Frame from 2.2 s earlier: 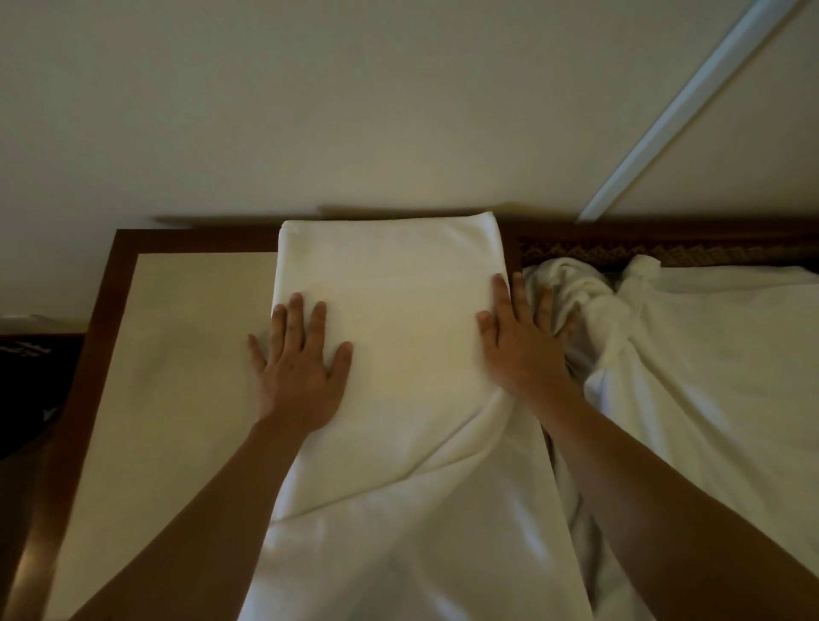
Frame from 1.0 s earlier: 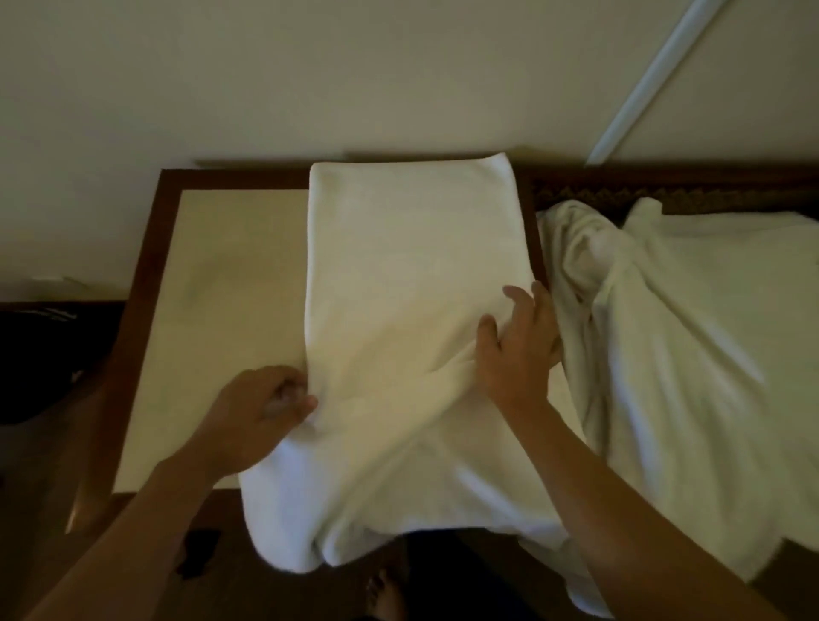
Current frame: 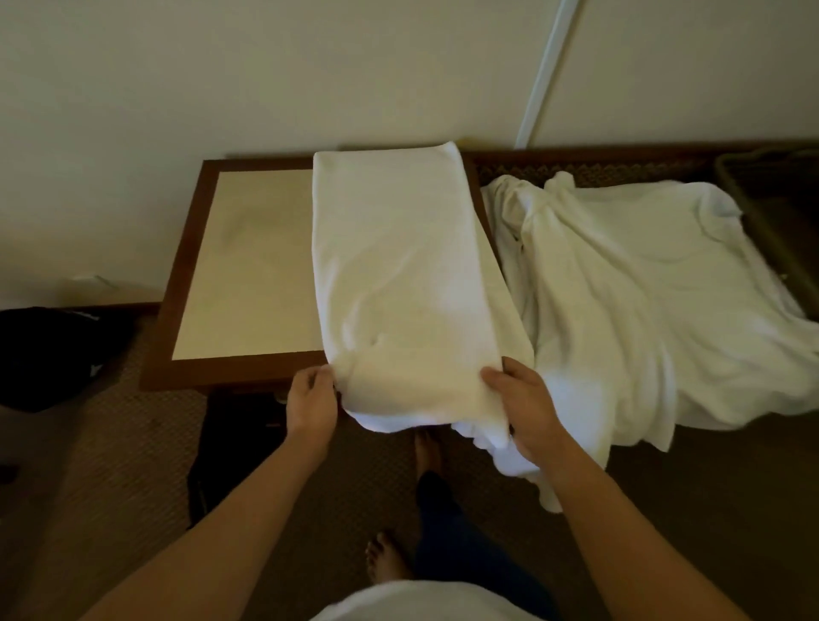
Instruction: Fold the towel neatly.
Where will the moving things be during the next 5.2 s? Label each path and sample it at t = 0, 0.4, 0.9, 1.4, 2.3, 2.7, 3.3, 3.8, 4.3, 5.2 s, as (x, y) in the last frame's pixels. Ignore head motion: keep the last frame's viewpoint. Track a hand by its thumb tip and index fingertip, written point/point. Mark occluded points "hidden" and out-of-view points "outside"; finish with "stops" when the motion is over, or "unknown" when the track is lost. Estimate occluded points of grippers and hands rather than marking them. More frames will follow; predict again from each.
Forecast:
white towel with gold hotel lettering: (407, 294) (410, 296) (405, 292) (406, 295) (403, 306) (402, 283) (403, 296) (402, 296) (403, 285) (399, 274)
left hand: (323, 364)/(327, 368) (328, 366)/(343, 372) (309, 370)/(318, 381) (345, 412)/(338, 398) (339, 514)/(349, 499) (334, 420)/(326, 394) (308, 386)/(306, 387) (320, 376)/(315, 381) (334, 346)/(298, 339) (309, 278)/(313, 313)
right hand: (486, 374)/(474, 372) (500, 369)/(494, 378) (509, 380)/(501, 395) (502, 370)/(500, 383) (502, 377)/(500, 388) (497, 372)/(501, 391) (507, 373)/(505, 386) (509, 369)/(508, 376) (508, 350)/(509, 366) (477, 287)/(490, 298)

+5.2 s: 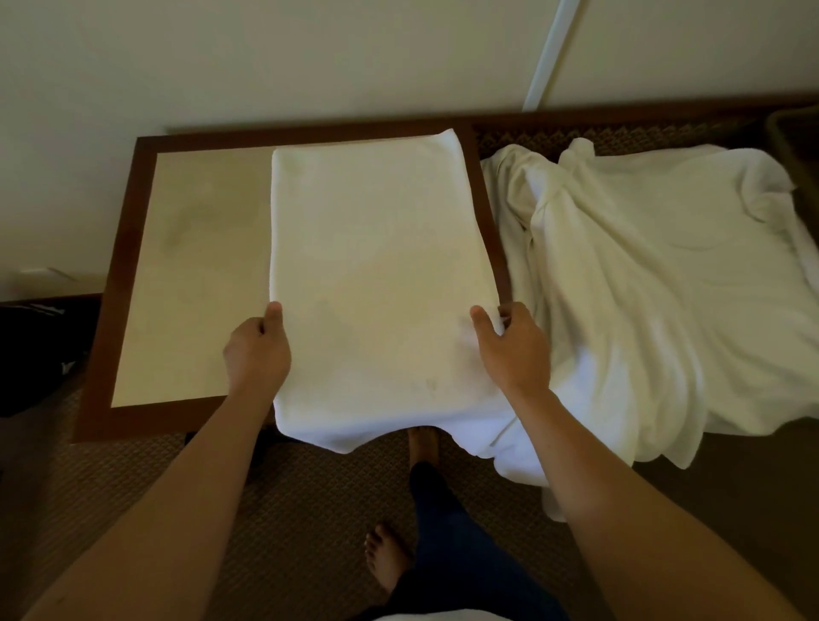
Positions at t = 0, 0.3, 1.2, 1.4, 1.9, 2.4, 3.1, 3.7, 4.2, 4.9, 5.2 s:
white towel with gold hotel lettering: (381, 292) (382, 291) (381, 286) (385, 291) (380, 261) (373, 260) (374, 280) (379, 306) (382, 294) (380, 316) (381, 337)
left hand: (268, 302)/(279, 342) (278, 309)/(270, 329) (343, 302)/(324, 270) (335, 241)/(311, 216) (325, 150)/(298, 127) (281, 117)/(279, 121) (278, 400)/(261, 371) (271, 425)/(289, 423) (275, 425)/(280, 426) (282, 457)/(282, 450) (283, 494)/(264, 463)
right hand: (478, 307)/(493, 316) (496, 310)/(501, 323) (421, 305)/(436, 265) (431, 227)/(450, 195) (419, 137)/(437, 113) (435, 110)/(444, 112) (488, 380)/(500, 358) (495, 396)/(500, 412) (501, 401)/(503, 410) (482, 442)/(487, 420) (503, 464)/(517, 419)

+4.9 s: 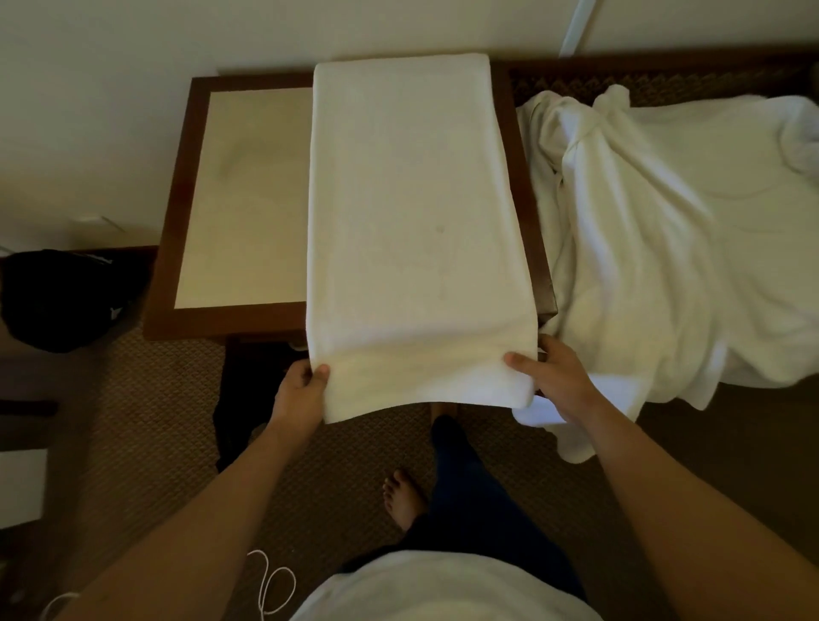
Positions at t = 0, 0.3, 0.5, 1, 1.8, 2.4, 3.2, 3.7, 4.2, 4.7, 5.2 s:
white towel with gold hotel lettering: (416, 237) (418, 247) (417, 243) (409, 179) (409, 155) (408, 145) (407, 158) (405, 155) (406, 170) (412, 165) (413, 172)
left hand: (322, 361)/(321, 359) (325, 385)/(308, 360) (303, 361)/(311, 355) (299, 220)/(298, 233) (317, 139)/(314, 150) (330, 186)/(311, 176) (352, 183)/(344, 161) (325, 276)/(333, 231) (270, 233)/(273, 210) (295, 68)/(288, 66) (420, 222)/(418, 194)
right hand: (506, 356)/(511, 340) (527, 369)/(541, 333) (544, 350)/(550, 320) (527, 206)/(531, 216) (487, 128)/(488, 137) (485, 166)/(516, 157) (462, 167)/(470, 141) (498, 250)/(492, 216) (526, 219)/(518, 212) (531, 93)/(526, 102) (459, 120)/(472, 116)

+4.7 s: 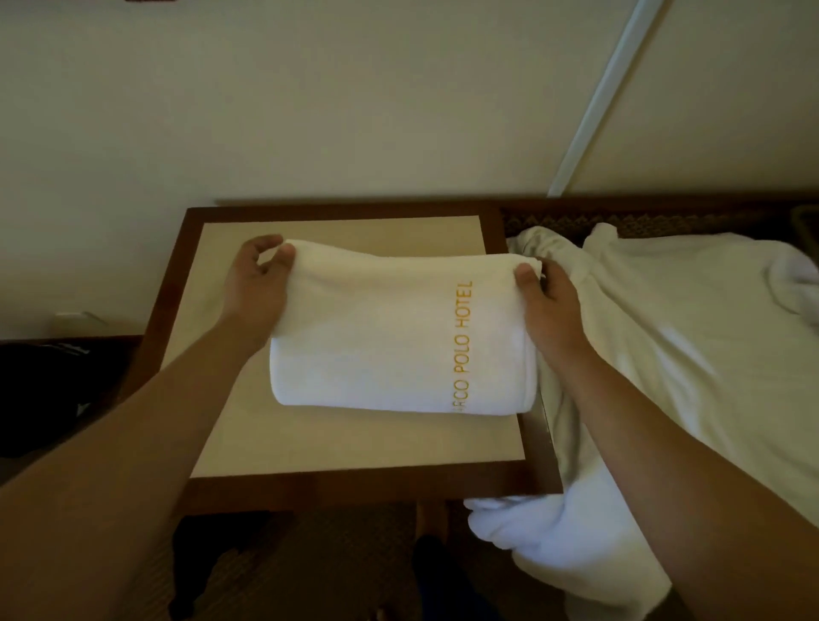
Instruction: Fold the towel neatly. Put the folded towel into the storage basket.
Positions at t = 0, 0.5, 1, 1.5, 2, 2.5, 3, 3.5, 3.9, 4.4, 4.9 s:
white towel with gold hotel lettering: (403, 330) (404, 324) (384, 299) (385, 314) (383, 325) (380, 320) (377, 318) (374, 323) (463, 354) outside outside
left hand: (284, 241)/(278, 233) (410, 381)/(409, 345) (315, 304)/(332, 329) (323, 295)/(303, 311) (322, 270)/(293, 267) (326, 265)/(309, 246) (323, 320)/(298, 297) (336, 313)/(317, 304) (431, 328)/(412, 308) outside outside
right hand: (525, 267)/(520, 269) (452, 270)/(465, 258) (435, 288)/(455, 308) (437, 308)/(458, 327) (440, 289)/(463, 311) (435, 253)/(469, 243) (408, 300)/(447, 320) (396, 327)/(411, 325) (500, 363)/(510, 354) outside outside

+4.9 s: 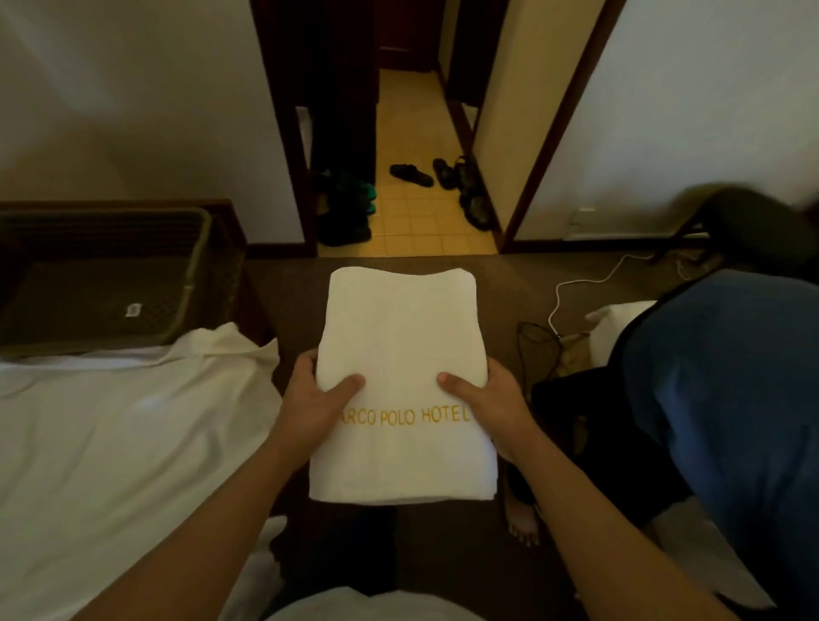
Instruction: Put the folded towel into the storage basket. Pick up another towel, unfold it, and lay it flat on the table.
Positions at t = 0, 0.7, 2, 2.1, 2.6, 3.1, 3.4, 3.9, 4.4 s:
white towel with gold hotel lettering: (403, 384) (231, 212) (114, 291) (115, 291) (111, 287) (103, 289) stops
crumpled white towel: (115, 448) (115, 448) (115, 448) (115, 448) (115, 448) (115, 448) (115, 448) (115, 448) (35, 547)
left hand: (360, 373)/(327, 349) (192, 218)/(160, 220) (158, 307)/(122, 339) (154, 314)/(122, 337) (182, 293)/(151, 305) (155, 281)/(138, 291) (91, 326)/(76, 327) outside outside
right hand: (442, 380)/(449, 363) (248, 184)/(255, 177) (174, 266)/(148, 249) (178, 264)/(149, 251) (185, 274)/(153, 273) (173, 271)/(150, 274) (98, 299)/(75, 307) (17, 440)/outside (42, 491)/(7, 475)

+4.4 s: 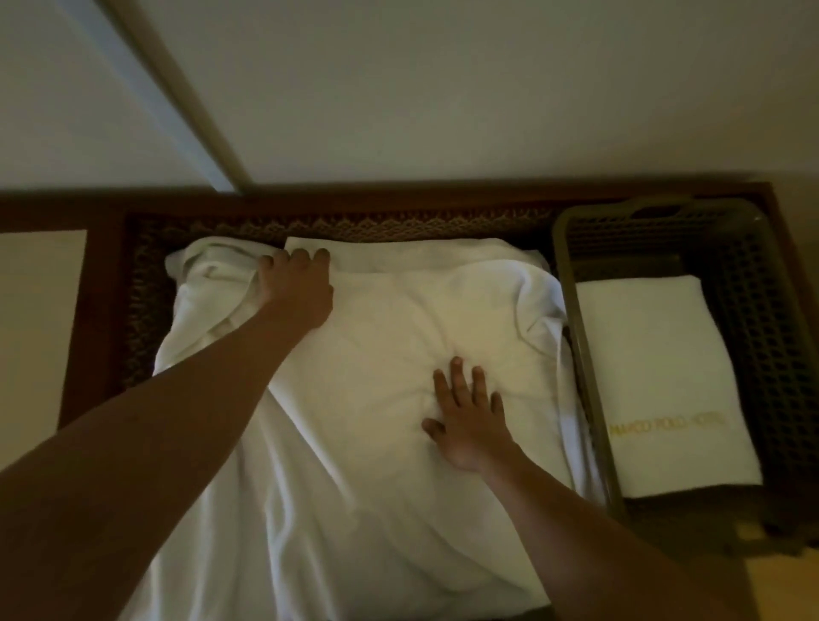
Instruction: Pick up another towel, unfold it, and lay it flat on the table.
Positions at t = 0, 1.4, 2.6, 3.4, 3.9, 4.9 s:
crumpled white towel: (377, 416) outside outside hidden hidden hidden
left hand: (329, 283)/(316, 255) outside outside outside outside outside
right hand: (425, 417)/(440, 368) outside outside outside unknown

